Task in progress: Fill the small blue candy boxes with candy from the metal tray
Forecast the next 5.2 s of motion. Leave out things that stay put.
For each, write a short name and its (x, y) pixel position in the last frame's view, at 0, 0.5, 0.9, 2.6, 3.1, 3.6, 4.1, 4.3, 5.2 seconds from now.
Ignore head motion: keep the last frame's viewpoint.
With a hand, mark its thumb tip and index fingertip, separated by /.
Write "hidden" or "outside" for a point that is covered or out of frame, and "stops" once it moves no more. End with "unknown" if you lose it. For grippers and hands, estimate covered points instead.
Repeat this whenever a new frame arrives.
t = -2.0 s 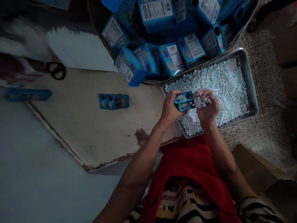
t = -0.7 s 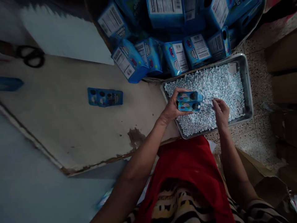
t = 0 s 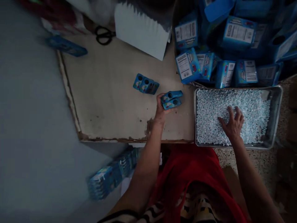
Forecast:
pair of small blue candy boxes: (172, 100) (175, 105) stops
pair of small blue candy boxes: hidden hidden hidden (195, 106) (185, 94) (195, 86) (216, 98) (215, 101) (203, 107)
left hand: (176, 109)/(165, 95) (178, 115)/(166, 96) (168, 86)/(161, 80) (199, 109)/(193, 100) (195, 96)/(184, 89) (204, 86)/(193, 81) (221, 104)/(208, 95) (227, 108)/(205, 97) (204, 115)/(200, 103)
right hand: (220, 118)/(229, 108) (230, 118)/(232, 118) (236, 116)/(234, 121) (222, 73)/(224, 61) (225, 79)/(230, 75) (238, 95)/(237, 98) (226, 109)/(226, 110) (223, 113)/(223, 114) (213, 105)/(213, 102)

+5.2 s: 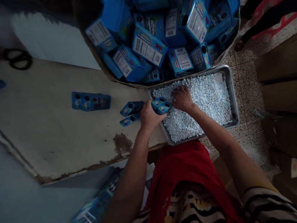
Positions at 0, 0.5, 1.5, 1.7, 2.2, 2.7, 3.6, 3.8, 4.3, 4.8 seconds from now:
pair of small blue candy boxes: (161, 106) (177, 105) (183, 104) (179, 103) (180, 106) (183, 109) (182, 108) (176, 108) (176, 109) (166, 105)
left hand: (166, 113)/(156, 103) (175, 112)/(174, 102) (190, 111)/(187, 97) (180, 110)/(179, 95) (176, 110)/(180, 104) (184, 116)/(186, 100) (181, 115)/(184, 101) (181, 116)/(179, 99) (178, 116)/(175, 102) (166, 111)/(164, 97)
right hand: (172, 100)/(173, 97) (199, 98)/(200, 93) (202, 102)/(194, 95) (211, 108)/(206, 101) (195, 106)/(198, 102) (210, 98)/(202, 98) (208, 97)/(197, 104) (191, 108)/(181, 112) (180, 88)/(179, 85) (196, 94)/(194, 100)

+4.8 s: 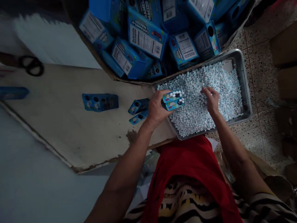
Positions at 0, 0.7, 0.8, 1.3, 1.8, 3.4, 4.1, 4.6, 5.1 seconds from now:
pair of small blue candy boxes: (173, 101) (192, 104) (191, 104) (188, 105) (178, 108) (113, 122) stops
pair of small blue candy boxes: hidden hidden hidden hidden hidden hidden (111, 60) (144, 93) (164, 93)
left hand: (174, 107)/(170, 92) (190, 111)/(194, 97) (189, 111)/(193, 97) (191, 112)/(185, 96) (185, 119)/(175, 101) (111, 112)/(90, 115) (129, 76)/(101, 38) (136, 93)/(121, 82) (151, 93)/(153, 88)
right hand: (204, 87)/(202, 93) (222, 89)/(208, 94) (213, 95)/(201, 99) (231, 98)/(222, 100) (204, 100)/(205, 96) (160, 43)/(166, 26) (183, 91)/(172, 88) (171, 103)/(178, 93) (182, 103)/(184, 98)

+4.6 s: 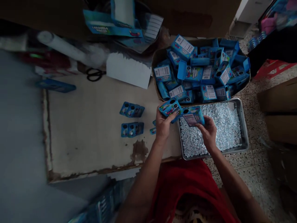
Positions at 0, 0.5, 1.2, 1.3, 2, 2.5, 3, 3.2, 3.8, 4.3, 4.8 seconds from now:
pair of small blue candy boxes: (180, 113) (192, 116) (192, 130) (191, 133) (188, 140) (200, 132) (204, 128) (201, 129) (198, 131) (199, 130) (190, 125)
left hand: (176, 113)/(167, 104) (185, 114)/(182, 111) (195, 135)/(188, 124) (194, 137)/(187, 128) (192, 144)/(189, 133) (203, 138)/(201, 127) (202, 135)/(206, 122) (199, 135)/(204, 123) (196, 138)/(198, 125) (199, 137)/(200, 124) (191, 131)/(189, 119)
right hand: (196, 123)/(201, 117) (202, 125)/(205, 121) (195, 133)/(198, 121) (195, 132)/(194, 123) (223, 140)/(223, 136) (215, 129)/(216, 124) (228, 126)/(221, 124) (232, 128)/(223, 125) (231, 127)/(217, 125) (218, 132)/(205, 132) (217, 110)/(217, 107)

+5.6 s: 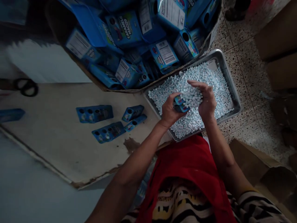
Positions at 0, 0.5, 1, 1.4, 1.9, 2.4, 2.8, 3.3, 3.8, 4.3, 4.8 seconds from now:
pair of small blue candy boxes: (181, 104) (180, 102) (171, 111) (173, 111) (172, 109) (166, 110) (166, 113) (172, 114) (171, 109) (163, 105) (169, 104)
left hand: (188, 111)/(182, 96) (185, 109)/(176, 95) (179, 116)/(167, 105) (181, 117)/(170, 104) (178, 114)/(172, 102) (175, 117)/(165, 103) (174, 118)/(164, 106) (175, 119)/(171, 105) (181, 113)/(171, 101) (175, 111)/(160, 98) (179, 108)/(167, 97)
right hand: (209, 87)/(189, 88) (197, 108)/(199, 101) (193, 95)/(195, 88) (201, 92)/(194, 95) (183, 106)/(174, 97) (185, 89)/(188, 86) (185, 92)/(189, 94) (179, 96)/(175, 104) (204, 100)/(200, 99) (198, 93)/(193, 92) (198, 88)/(196, 95)

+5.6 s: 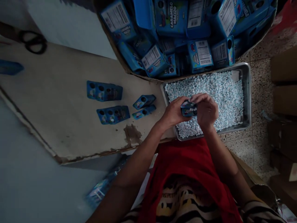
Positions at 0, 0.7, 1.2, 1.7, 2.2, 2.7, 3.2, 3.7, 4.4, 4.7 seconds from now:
pair of small blue candy boxes: (189, 108) (187, 106) (173, 110) (146, 129) (119, 128) stops
pair of small blue candy boxes: hidden hidden hidden hidden (203, 52) (202, 59) (168, 56) (179, 64) (185, 106) (182, 122)
left hand: (190, 116)/(191, 101) (193, 113)/(184, 98) (178, 116)/(168, 105) (153, 129)/(135, 127) (130, 126)/(100, 130) (189, 65)/(209, 43) (177, 62)/(172, 54) unknown
right hand: (214, 96)/(200, 102) (206, 105)/(209, 102) (196, 105)/(197, 102) (201, 104)/(202, 98) (208, 68)/(220, 56) (192, 71)/(210, 56) (224, 22)/outside (188, 78)/(189, 49) (185, 127)/(189, 93) (182, 139)/(184, 112)

